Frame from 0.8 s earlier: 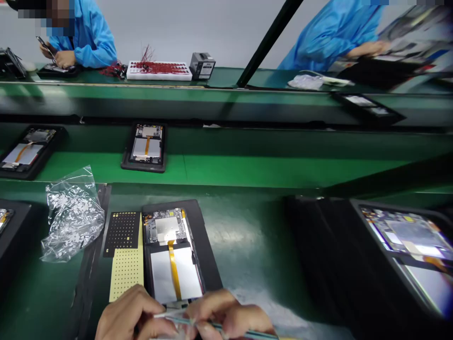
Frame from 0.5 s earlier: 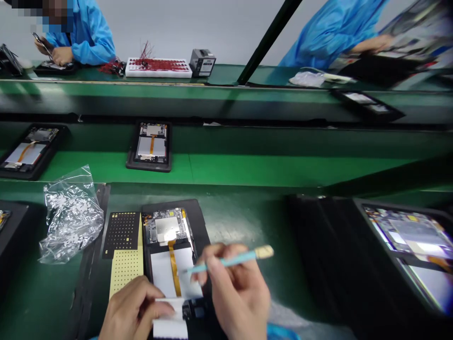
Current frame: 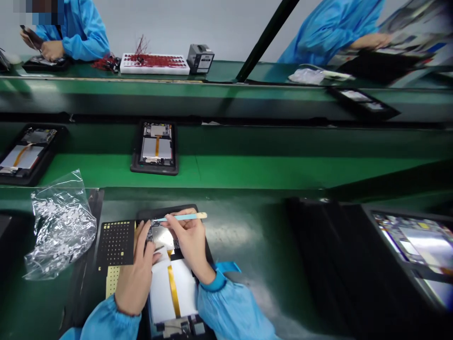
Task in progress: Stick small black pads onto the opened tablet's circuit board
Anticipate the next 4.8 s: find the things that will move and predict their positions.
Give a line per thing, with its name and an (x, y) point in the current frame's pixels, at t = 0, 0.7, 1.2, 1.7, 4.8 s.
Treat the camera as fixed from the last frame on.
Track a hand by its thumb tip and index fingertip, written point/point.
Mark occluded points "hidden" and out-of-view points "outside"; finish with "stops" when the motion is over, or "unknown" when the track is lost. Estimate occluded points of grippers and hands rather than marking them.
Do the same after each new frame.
light blue tweezers with yellow end: (180, 217) (195, 215) (217, 222) (174, 224) hidden
curled white backing strip: (162, 255) (165, 258) (111, 305) (89, 294) (87, 295)
left hand: (153, 248)/(155, 247) (154, 250)/(162, 254) (104, 308)/(109, 301) (79, 310)/(72, 287) unknown
right hand: (167, 214)/(178, 217) (189, 208)/(193, 210) (211, 215)/(209, 211) (168, 228)/(165, 228) unknown

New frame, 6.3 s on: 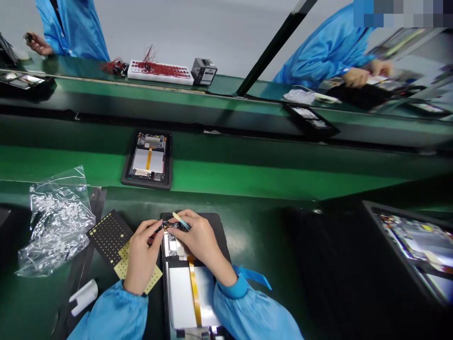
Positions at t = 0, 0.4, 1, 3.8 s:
yellow sheet of black pads: (119, 247) (119, 247) (119, 247) (158, 322)
left hand: (161, 230)/(165, 222) (162, 229)/(166, 222) (164, 229)/(165, 221) (141, 298)/(149, 312)

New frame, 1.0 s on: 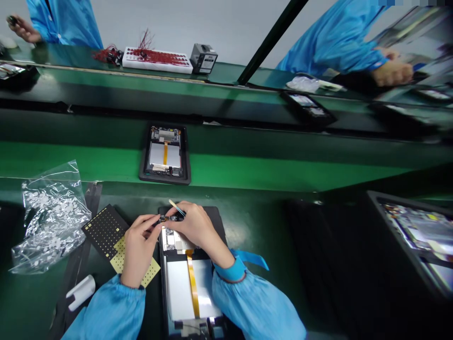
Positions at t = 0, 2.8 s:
yellow sheet of black pads: (115, 242) (154, 316)
left hand: (161, 224)/(163, 216) (135, 295)/(144, 308)

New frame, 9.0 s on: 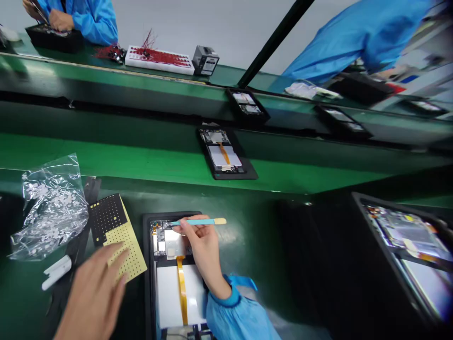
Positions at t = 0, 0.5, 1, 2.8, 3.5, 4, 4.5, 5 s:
light blue tweezers with yellow end: (199, 222) (197, 223) (169, 221) (166, 216) (164, 215) (162, 211) (165, 210) (158, 217)
left hand: (119, 273)/(125, 251) (171, 252)/(169, 236) (154, 231)/(154, 229) (57, 260)/(55, 258) (144, 230)/(151, 217) (148, 226)/(153, 213) (145, 228)/(152, 216) (146, 228)/(152, 218)
right hand: (181, 218)/(189, 221) (180, 219)/(188, 222) (166, 226)/(158, 225) (159, 227)/(155, 225) (157, 228)/(155, 225) (157, 230)/(157, 226) (157, 225)/(158, 226) (158, 225)/(157, 226)

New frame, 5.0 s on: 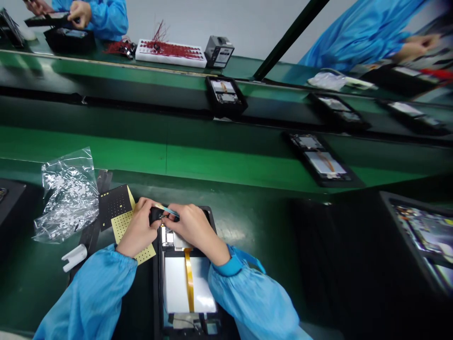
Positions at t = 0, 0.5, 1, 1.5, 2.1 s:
light blue tweezers with yellow end: (167, 210) (162, 217) (197, 197) (225, 293) (194, 292)
yellow sheet of black pads: (122, 219) (122, 219) (122, 219) (137, 272) (133, 291)
left hand: (155, 220)/(160, 211) (154, 221)/(162, 209) (103, 203)/(97, 193) (123, 236)/(125, 233) (127, 260)/(132, 265)
right hand: (166, 217)/(166, 219) (166, 220)/(168, 222) (185, 203)/(178, 211) (178, 275)/(185, 285) (160, 272)/(167, 287)

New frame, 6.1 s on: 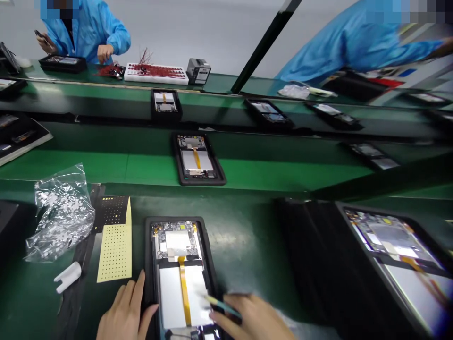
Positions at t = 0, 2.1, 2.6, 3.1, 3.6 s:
light blue tweezers with yellow end: (221, 304) hidden (213, 231) (194, 220) (202, 221)
curled white backing strip: (68, 277) (124, 327) (148, 290) (163, 263) (164, 261)
left hand: (144, 298)/(143, 271) (118, 309)/(122, 322) (151, 271)/(146, 279) (163, 251)/(160, 251) (164, 246)/(160, 251)

